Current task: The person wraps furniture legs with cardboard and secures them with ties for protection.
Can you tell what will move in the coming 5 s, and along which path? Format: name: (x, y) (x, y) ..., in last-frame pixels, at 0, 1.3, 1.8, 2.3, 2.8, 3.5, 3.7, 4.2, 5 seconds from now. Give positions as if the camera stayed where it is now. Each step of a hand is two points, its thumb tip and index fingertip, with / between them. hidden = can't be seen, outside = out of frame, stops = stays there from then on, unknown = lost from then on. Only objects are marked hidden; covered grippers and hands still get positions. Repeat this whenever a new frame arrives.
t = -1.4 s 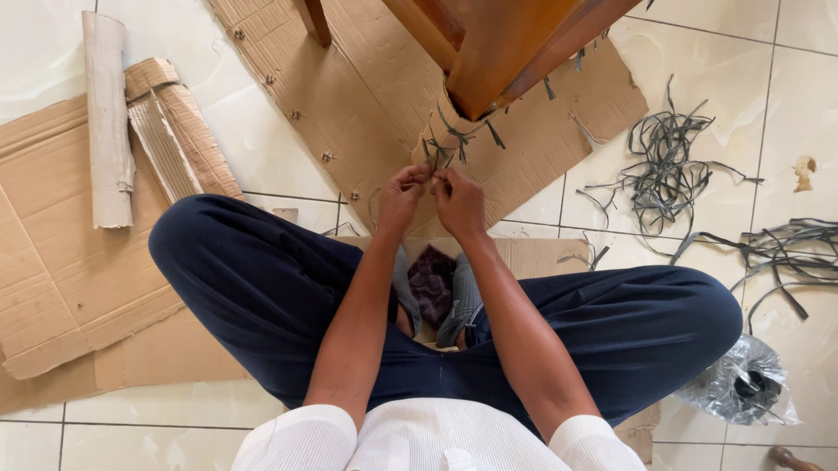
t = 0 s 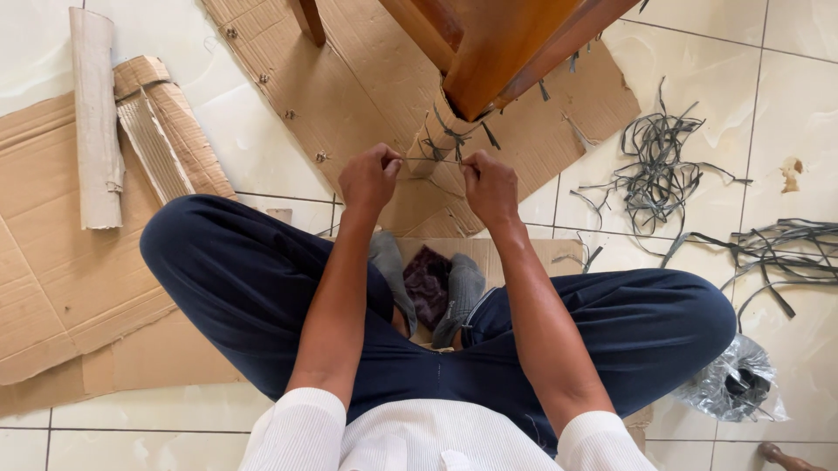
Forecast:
thin dark plastic tie strip: (431, 158) (437, 176) (433, 178) (434, 163) (433, 156) (430, 155) (432, 155) stops
left hand: (399, 160)/(394, 161) (436, 193)/(428, 190) (428, 190)/(427, 191) (406, 160)/(414, 166) (425, 161)/(424, 168) (424, 161)/(429, 166) (421, 162)/(424, 169) (429, 173)/(427, 166) (427, 168)/(421, 167)
right hand: (464, 164)/(468, 163) (446, 176)/(442, 173) (441, 176)/(438, 168) (441, 175)/(441, 170) (438, 171)/(440, 168) (439, 172)/(438, 165) (436, 174)/(434, 170) (440, 173)/(438, 168) (451, 163)/(450, 173)

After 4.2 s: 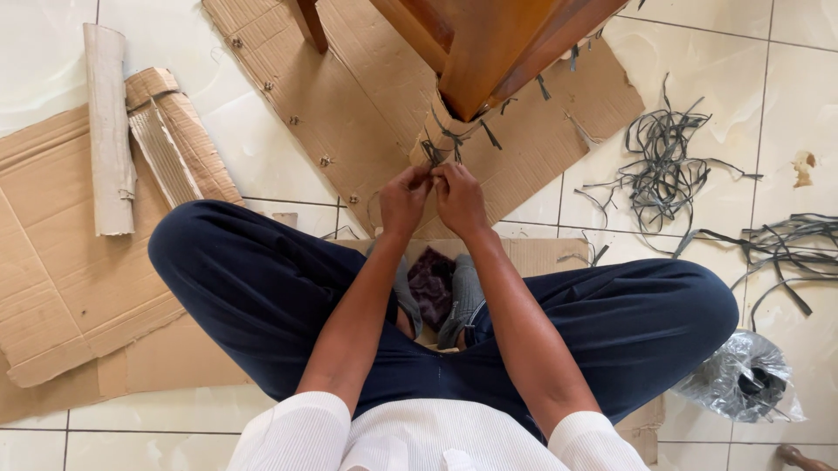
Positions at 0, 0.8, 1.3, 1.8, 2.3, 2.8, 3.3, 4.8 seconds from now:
left hand: (429, 178)/(427, 171) (427, 172)/(421, 172) (428, 172)/(424, 174) (431, 201)/(424, 198) (437, 210)/(432, 208) (448, 214)/(447, 208) (477, 237)/(477, 210) (472, 247)/(475, 226)
right hand: (439, 177)/(437, 172) (451, 166)/(450, 177) (443, 168)/(442, 178) (466, 156)/(444, 168) (464, 163)/(453, 159) (466, 178)/(459, 174) (527, 195)/(523, 193) (603, 186)/(607, 192)

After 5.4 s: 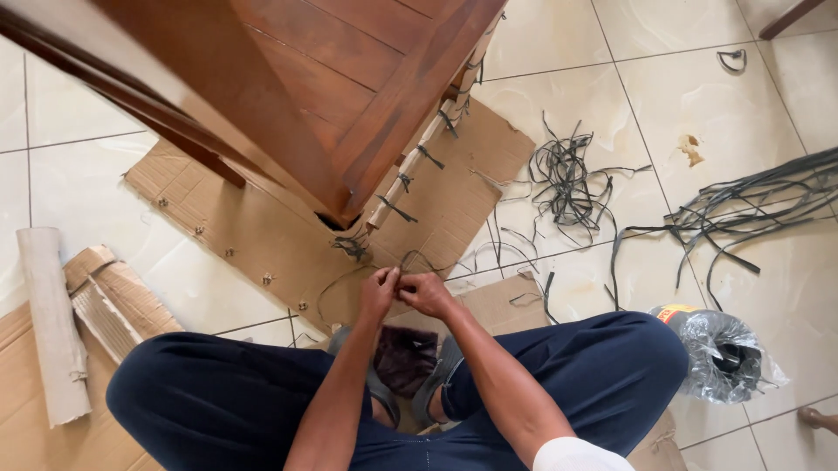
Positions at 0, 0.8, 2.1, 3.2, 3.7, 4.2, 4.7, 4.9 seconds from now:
thin dark plastic tie strip: (406, 262) (389, 256) (379, 251) (366, 260) (362, 261) (366, 267) (367, 275) (367, 275)
left hand: (395, 269)/(399, 271) (382, 266)/(384, 266) (377, 246)/(364, 229) (347, 255)/(350, 248) (340, 258)/(336, 260) (350, 268)/(348, 265) (365, 274)/(363, 277) (365, 275)/(364, 277)
right hand: (398, 290)/(397, 288) (401, 256)/(395, 257) (386, 243)/(386, 244) (384, 251)/(376, 250) (380, 249)/(376, 252) (380, 264)/(376, 264) (373, 275)/(371, 277) (371, 278)/(368, 279)

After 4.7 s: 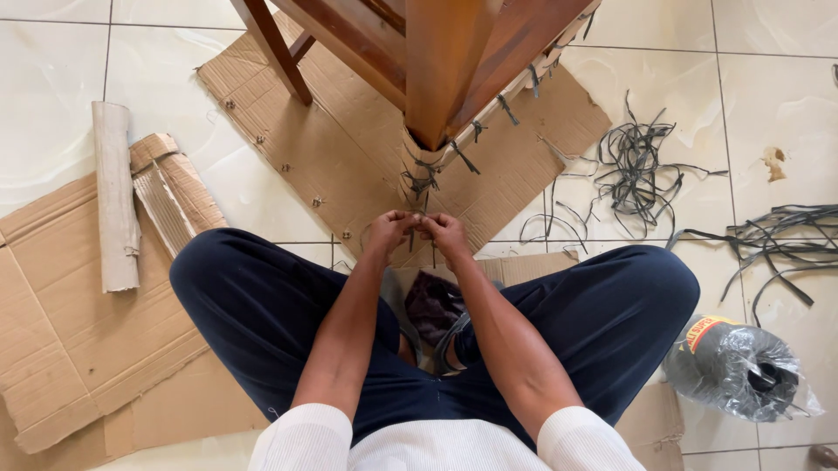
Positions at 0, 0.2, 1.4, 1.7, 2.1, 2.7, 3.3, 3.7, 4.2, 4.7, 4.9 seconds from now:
left hand: (416, 216)/(412, 218) (417, 215)/(415, 218) (410, 229)/(413, 221) (405, 217)/(400, 216) (393, 198)/(403, 205) (405, 205)/(407, 209) (404, 216)/(399, 213) (407, 215)/(399, 214) (395, 203)/(388, 207) (395, 198)/(389, 202) (394, 200)/(391, 199)
right hand: (424, 218)/(421, 219) (422, 220)/(418, 221) (417, 210)/(421, 209) (421, 218)/(414, 208) (416, 211)/(417, 210) (415, 207)/(418, 208) (413, 217)/(412, 209) (416, 215)/(422, 211) (430, 209)/(433, 208) stops

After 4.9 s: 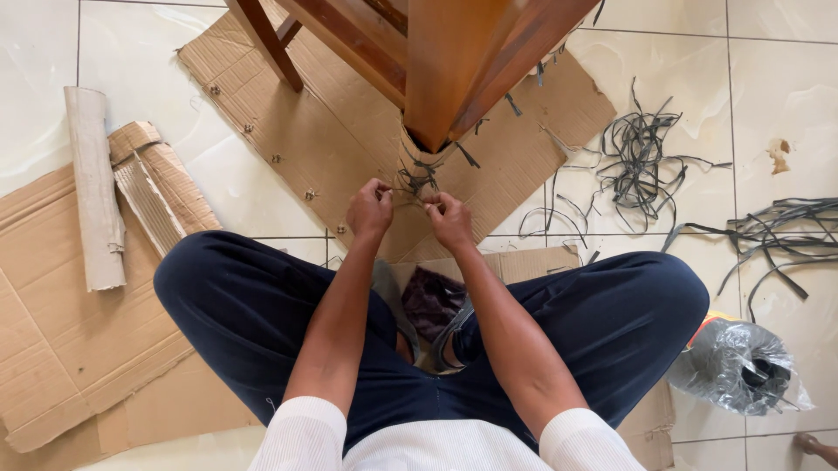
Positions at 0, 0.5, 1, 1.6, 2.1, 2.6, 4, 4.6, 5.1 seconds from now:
left hand: (390, 190)/(387, 190) (385, 190)/(391, 188) (402, 206)/(405, 201) (405, 192)/(401, 198) (403, 190)/(401, 197) (404, 192)/(402, 200) (395, 186)/(398, 191) (393, 169)/(396, 177) (396, 176)/(394, 173)
right hand: (427, 204)/(429, 202) (427, 208)/(431, 207) (411, 207)/(410, 199) (412, 205)/(412, 198) (411, 202)/(418, 202) (415, 202)/(415, 199) (413, 199)/(417, 200) (425, 201)/(433, 203) (435, 207)/(440, 206)

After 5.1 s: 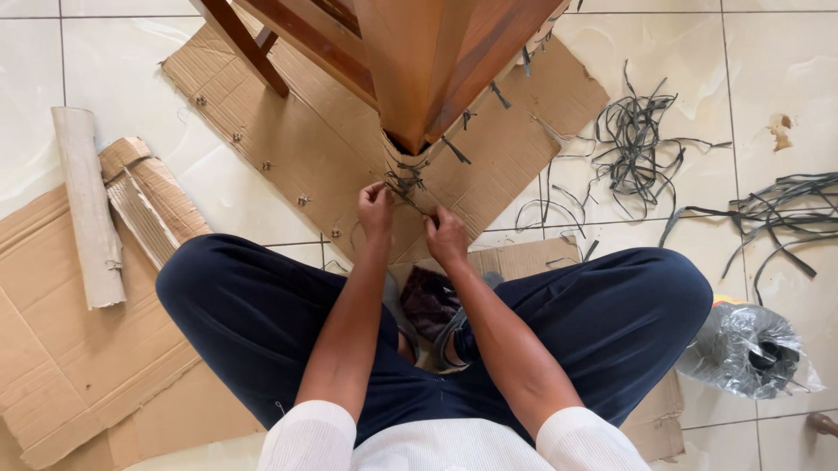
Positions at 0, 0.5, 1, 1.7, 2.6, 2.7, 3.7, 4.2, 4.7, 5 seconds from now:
thin dark plastic tie strip: (407, 199) (423, 201) (430, 192) (438, 196) stops
thin dark plastic tie strip: hidden (547, 190) (547, 190) (553, 166) (451, 206) (448, 206) (466, 210) (467, 193) (427, 180) (425, 190)
left hand: (384, 186)/(382, 183) (406, 194)/(397, 197) (451, 207)/(443, 206) (470, 215)/(465, 215) (454, 207)/(458, 213) (451, 208)/(456, 214) (441, 227)/(438, 218) (393, 196)/(390, 195) (413, 161)/(414, 158) (385, 193)/(370, 183)
right hand: (425, 217)/(430, 215) (453, 222)/(454, 219) (514, 210)/(516, 211) (552, 174)/(557, 162) (466, 237)/(468, 235) (465, 242)/(466, 238) (472, 200)/(469, 199) (475, 188)/(470, 190) (439, 181)/(442, 183) (448, 185)/(449, 188)

